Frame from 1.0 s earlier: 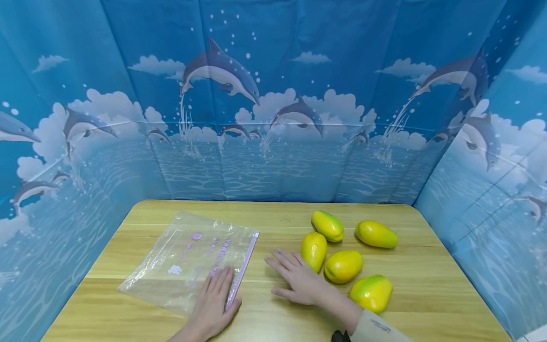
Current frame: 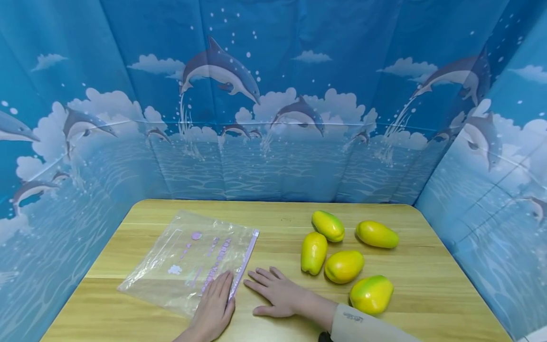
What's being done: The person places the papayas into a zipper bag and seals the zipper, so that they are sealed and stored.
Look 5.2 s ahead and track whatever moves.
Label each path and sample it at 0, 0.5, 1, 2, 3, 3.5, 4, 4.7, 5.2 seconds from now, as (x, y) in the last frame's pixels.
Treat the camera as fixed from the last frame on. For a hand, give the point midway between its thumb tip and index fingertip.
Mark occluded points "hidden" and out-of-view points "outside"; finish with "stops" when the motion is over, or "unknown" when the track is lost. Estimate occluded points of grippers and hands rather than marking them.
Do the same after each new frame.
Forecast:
left hand: (242, 285) (241, 285) (241, 289) (235, 289) (229, 283) (227, 280) stops

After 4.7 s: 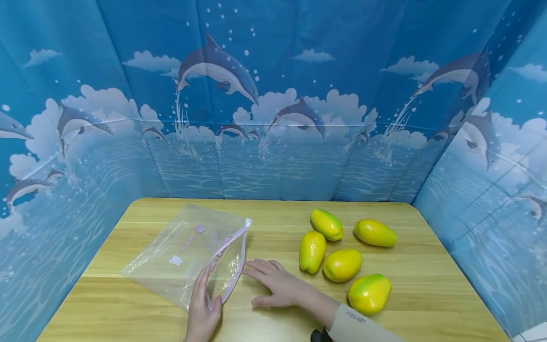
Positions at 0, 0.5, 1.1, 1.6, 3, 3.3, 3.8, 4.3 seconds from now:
yellow-green papaya: (369, 294) (369, 294) (369, 294) (369, 294) (369, 294) (367, 294) (354, 286) (320, 274)
right hand: (255, 285) (305, 260) (362, 258) (375, 268) (385, 289) (383, 289) (371, 280) (336, 269)

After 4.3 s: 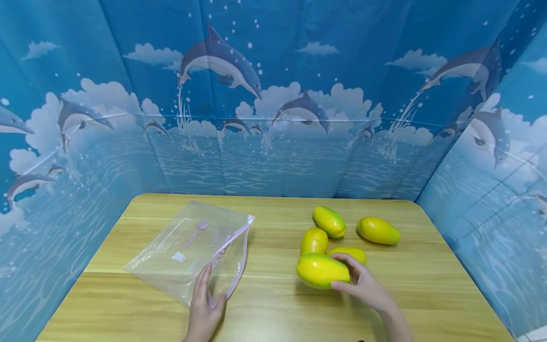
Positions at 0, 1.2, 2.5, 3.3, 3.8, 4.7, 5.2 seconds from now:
yellow-green papaya: (323, 272) (260, 274) (241, 263) (233, 255) (231, 250) stops
left hand: (226, 281) (231, 282) (234, 284) stops
right hand: (339, 267) (273, 272) (255, 263) (252, 255) (249, 252) (249, 252) (267, 253)

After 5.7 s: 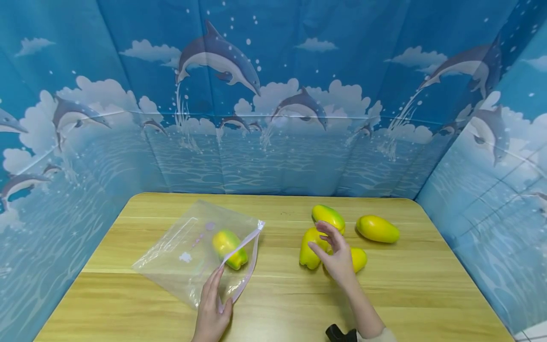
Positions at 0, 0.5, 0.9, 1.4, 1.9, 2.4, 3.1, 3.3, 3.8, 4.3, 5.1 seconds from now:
yellow papaya: (348, 260) (348, 260) (348, 260) (348, 260) (346, 262) (346, 260) (348, 262) (351, 258) (343, 248) (314, 254) (275, 266)
right hand: (322, 233) (361, 237) (370, 249) (368, 259) (367, 261) (365, 259) (368, 260) (371, 259) (364, 251) (334, 255) (294, 269)

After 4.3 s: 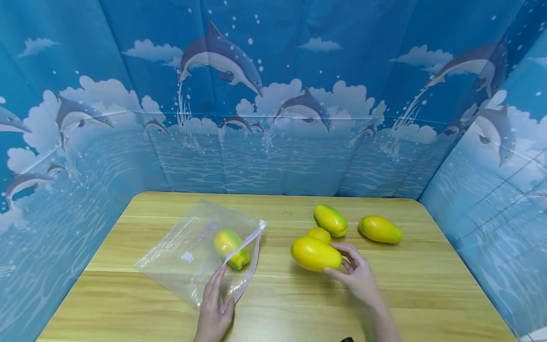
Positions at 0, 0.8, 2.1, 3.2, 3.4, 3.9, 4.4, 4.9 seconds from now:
yellow papaya: (316, 255) (277, 266) (252, 261) (241, 246) (240, 246) (233, 251) (230, 247) (228, 245)
right hand: (336, 256) (296, 270) (267, 263) (255, 251) (254, 251) (253, 254) (250, 251) (248, 250)

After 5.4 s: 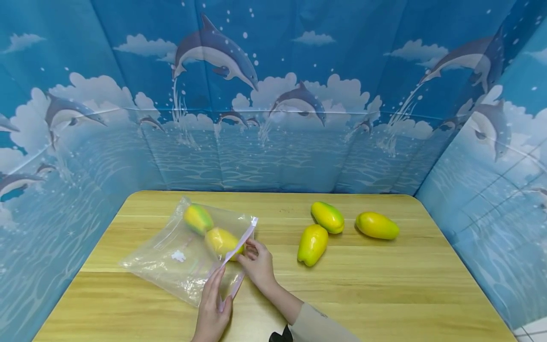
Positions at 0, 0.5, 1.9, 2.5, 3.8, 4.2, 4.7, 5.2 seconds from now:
yellow papaya: (313, 245) (313, 245) (313, 245) (315, 244) (303, 247) (280, 257) (251, 269) (240, 268)
right hand: (249, 248) (284, 241) (321, 242) (327, 245) (321, 250) (300, 259) (271, 268) (255, 267)

